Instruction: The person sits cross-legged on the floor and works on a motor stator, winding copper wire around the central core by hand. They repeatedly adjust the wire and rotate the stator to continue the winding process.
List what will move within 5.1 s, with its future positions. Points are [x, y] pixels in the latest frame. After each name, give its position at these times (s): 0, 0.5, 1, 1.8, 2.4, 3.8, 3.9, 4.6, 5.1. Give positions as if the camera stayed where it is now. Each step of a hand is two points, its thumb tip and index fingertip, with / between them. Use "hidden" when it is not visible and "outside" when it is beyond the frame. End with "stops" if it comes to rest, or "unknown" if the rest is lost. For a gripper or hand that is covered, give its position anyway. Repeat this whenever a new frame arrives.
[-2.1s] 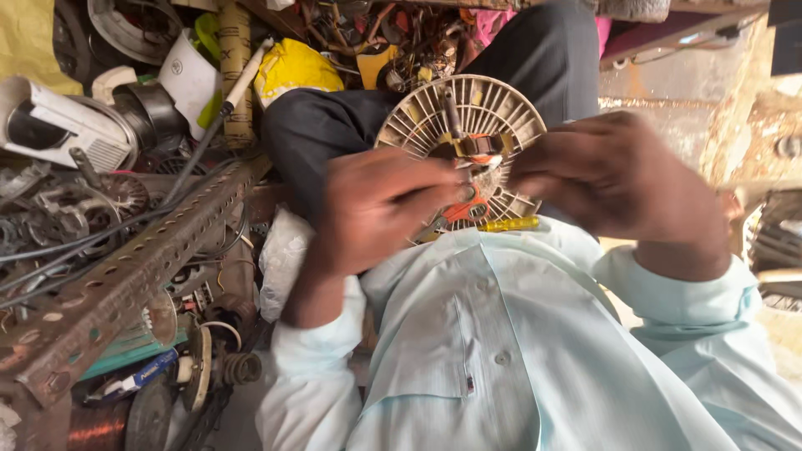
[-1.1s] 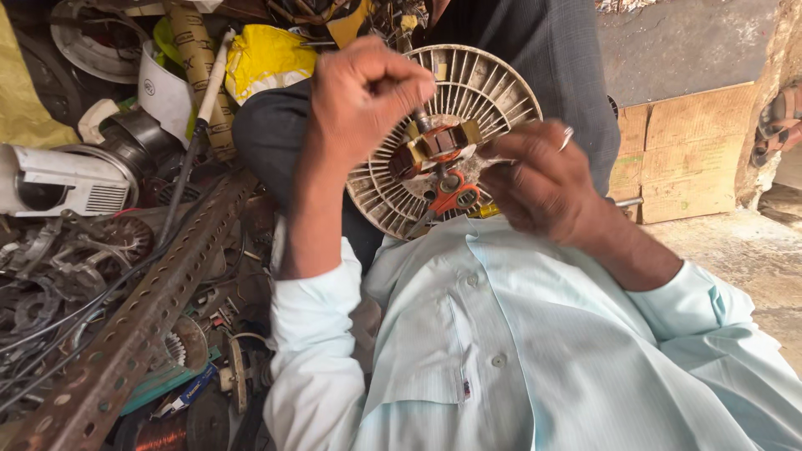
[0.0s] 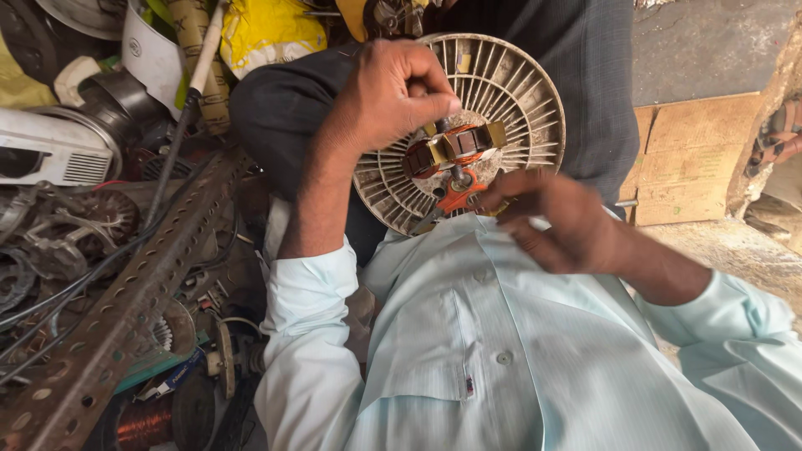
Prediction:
motor stator with copper coils and shaft: [456, 145] [458, 152] [459, 147] [468, 147] [486, 136] [471, 134] stops
thin copper wire strand: [466, 125] [467, 121] [435, 174] [473, 174] [485, 143] [455, 171] [467, 182] [453, 202] [458, 197]
left hand: [454, 100]/[440, 97] [454, 111]/[442, 109] [431, 170]/[422, 167] [464, 189]/[461, 183] [497, 119]/[487, 113] [448, 174]/[447, 163] [464, 192]/[463, 180] [452, 205]/[447, 198] [446, 205]/[442, 195]
right hand: [505, 226]/[508, 221] [482, 177]/[490, 124] [473, 179]/[462, 129] [458, 186]/[470, 126] [468, 172]/[472, 121] [474, 173]/[462, 121] [476, 172]/[468, 118] [463, 199]/[451, 192] [477, 187]/[476, 187]

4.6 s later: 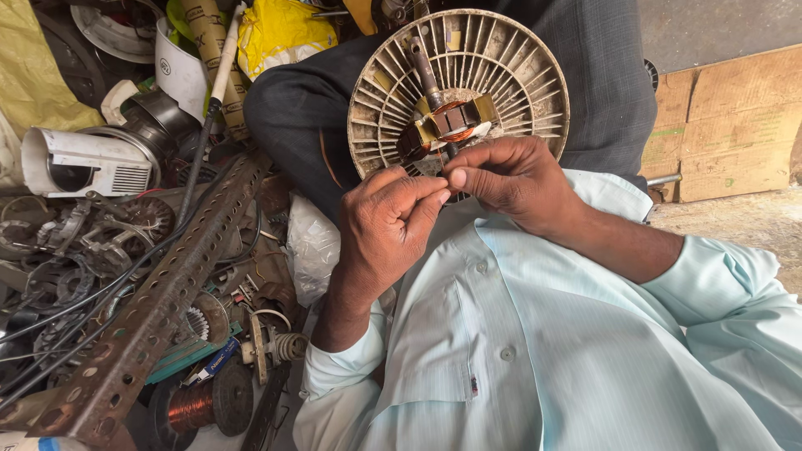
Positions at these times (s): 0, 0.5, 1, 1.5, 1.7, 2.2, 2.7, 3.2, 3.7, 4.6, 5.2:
thin copper wire strand: [449, 185] [455, 180] [472, 163] [468, 164] [466, 173] [453, 163] [450, 170] [453, 178] [452, 174] [451, 164] [456, 150]
left hand: [445, 187]/[440, 180] [440, 188]/[435, 178] [460, 157]/[460, 146] [454, 185]/[458, 166] [480, 198]/[480, 182] [436, 174]/[433, 159] [424, 191]/[428, 174] [417, 218]/[428, 203] [419, 214]/[426, 199] [426, 204]/[428, 189] [454, 154]/[448, 134]
right hand: [460, 182]/[448, 175] [475, 169]/[476, 169] [482, 180]/[478, 182] [483, 159]/[473, 154] [469, 161]/[457, 160] [468, 161]/[461, 165] [470, 157]/[458, 162] [475, 148]/[459, 154] [479, 148]/[469, 141] [465, 150]/[471, 148] [460, 156]/[457, 148]

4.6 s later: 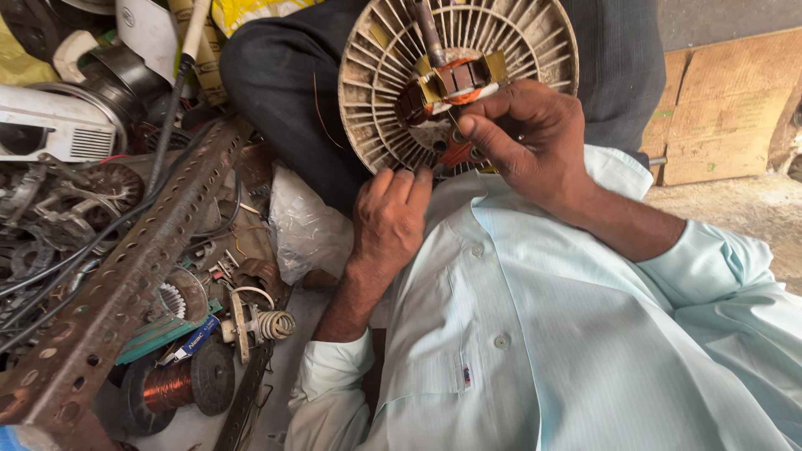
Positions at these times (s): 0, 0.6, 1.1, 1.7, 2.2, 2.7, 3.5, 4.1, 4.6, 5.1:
thin copper wire strand: [449, 140] [457, 125] [458, 143] [459, 132] [481, 118] [483, 110] [476, 105] [460, 118] [460, 124] [458, 150]
left hand: [419, 183]/[422, 167] [455, 128]/[450, 105] [443, 150]/[433, 143] [458, 143]/[454, 138] [478, 141]/[475, 127] [479, 128]/[477, 119] [464, 89]/[460, 93] [467, 141]/[451, 130] [451, 134]/[432, 123] [443, 153]/[413, 105]
right hand: [465, 124]/[472, 122] [461, 130]/[457, 122] [465, 150]/[509, 103] [463, 130]/[472, 119] [491, 103]/[487, 105] [498, 100]/[493, 113] [455, 146]/[453, 122] [457, 120]/[463, 91] [475, 130]/[478, 113] [467, 147]/[494, 108]

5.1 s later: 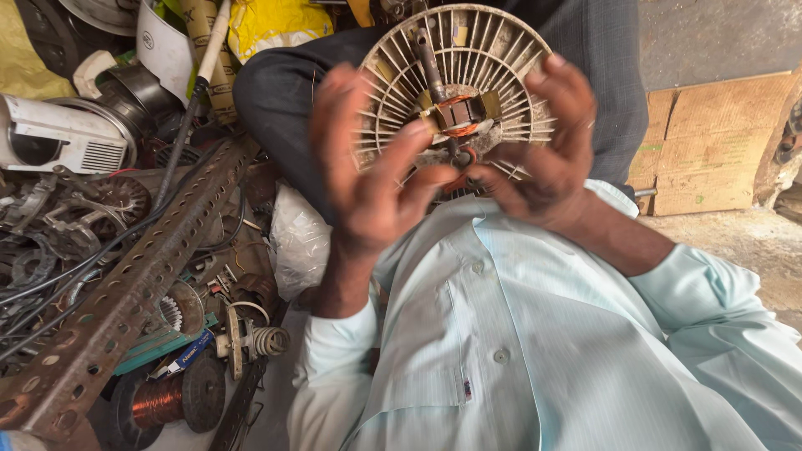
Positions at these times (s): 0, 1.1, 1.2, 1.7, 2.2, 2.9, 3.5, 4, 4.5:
thin copper wire strand: [461, 170] [465, 133] [467, 134] [474, 162] [453, 159] [432, 210] [480, 129] [503, 120] [470, 97]
left hand: [448, 173]/[423, 128] [456, 136]/[453, 126] [458, 139]/[459, 125] [454, 171]/[448, 153] [440, 184]/[443, 162] [413, 244]/[421, 235] [470, 9]/[449, 11] [446, 1]/[419, 5] unknown
right hand: [469, 168]/[495, 134] [461, 141]/[470, 128] [460, 143]/[467, 129] [486, 164]/[506, 128] [470, 158]/[466, 147] [455, 202]/[440, 189] [485, 131]/[491, 132] [502, 120]/[504, 104] [486, 110]/[460, 83]

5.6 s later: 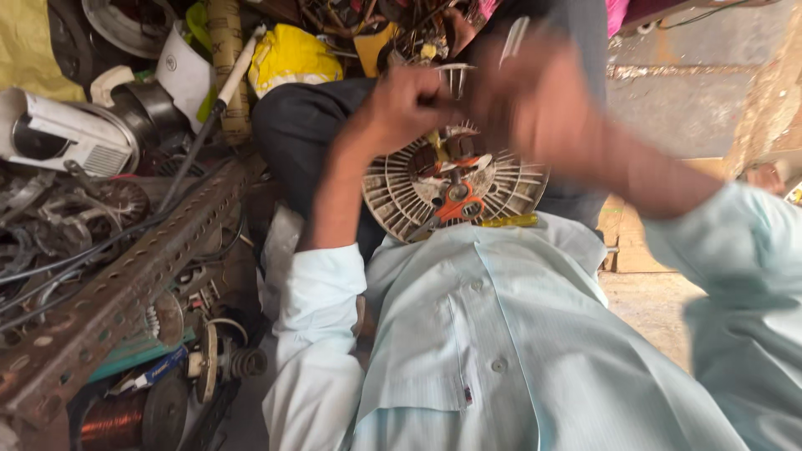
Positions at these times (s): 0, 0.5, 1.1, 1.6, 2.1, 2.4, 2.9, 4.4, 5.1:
motor stator with copper coils and shaft: [449, 148] [454, 136] [454, 136] [454, 137] [462, 148] [464, 137] [464, 137] [461, 154] [453, 147]
thin copper wire strand: [470, 125] [446, 90] [458, 92] [506, 137] [489, 190] [484, 162] [475, 117] [511, 133] [500, 180]
left hand: [456, 112]/[441, 106] [449, 144]/[440, 135] [448, 145]/[445, 136] [466, 174]/[470, 155] [454, 132]/[455, 118] [460, 142]/[448, 129] [446, 167]/[449, 149] [456, 137]/[454, 116] [436, 93]/[434, 81]
right hand: [484, 109]/[487, 98] [459, 61]/[458, 60] [475, 79]/[485, 70] [524, 154]/[523, 145] [517, 198]/[504, 186] [467, 55]/[466, 51] [485, 102]/[482, 87] [557, 129]/[553, 115] [523, 187]/[519, 176]

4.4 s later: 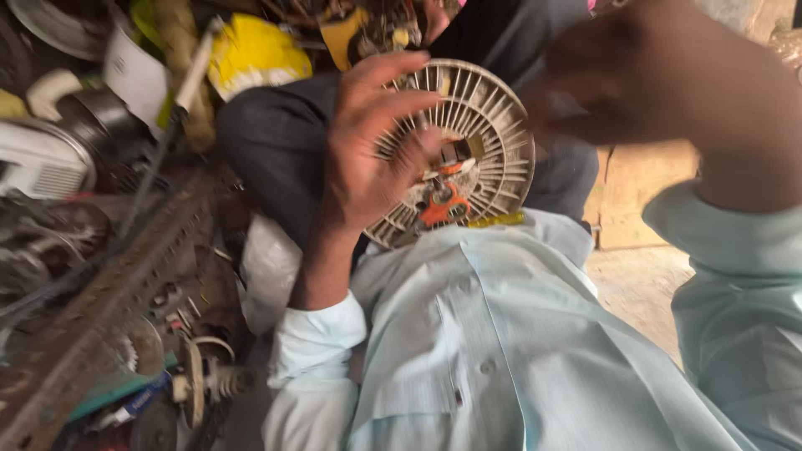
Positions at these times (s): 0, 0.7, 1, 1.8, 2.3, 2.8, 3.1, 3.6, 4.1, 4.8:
motor stator with copper coils and shaft: [451, 150] [441, 142] [446, 139] [431, 143] [453, 132] [453, 132] [441, 135] [438, 147] [451, 136] [414, 150]
thin copper wire strand: [501, 125] [493, 178] [491, 214] [446, 166] [450, 166] [453, 166] [455, 166] hidden hidden hidden
left hand: [444, 132]/[442, 108] [421, 82]/[419, 70] [423, 114]/[432, 103] [430, 109]/[432, 100] [451, 100]/[446, 90] [443, 157]/[442, 146] [436, 112]/[430, 96] [431, 99]/[426, 82] [447, 102]/[438, 95] [440, 105]/[431, 92]
right hand: [549, 121]/[546, 106] [516, 185]/[512, 173] [525, 264]/[517, 256] [483, 175]/[474, 162] [466, 53]/[469, 38] [466, 82]/[471, 74] [483, 167]/[485, 165] [448, 112]/[452, 104] [461, 34]/[467, 34] [468, 129]/[464, 124]

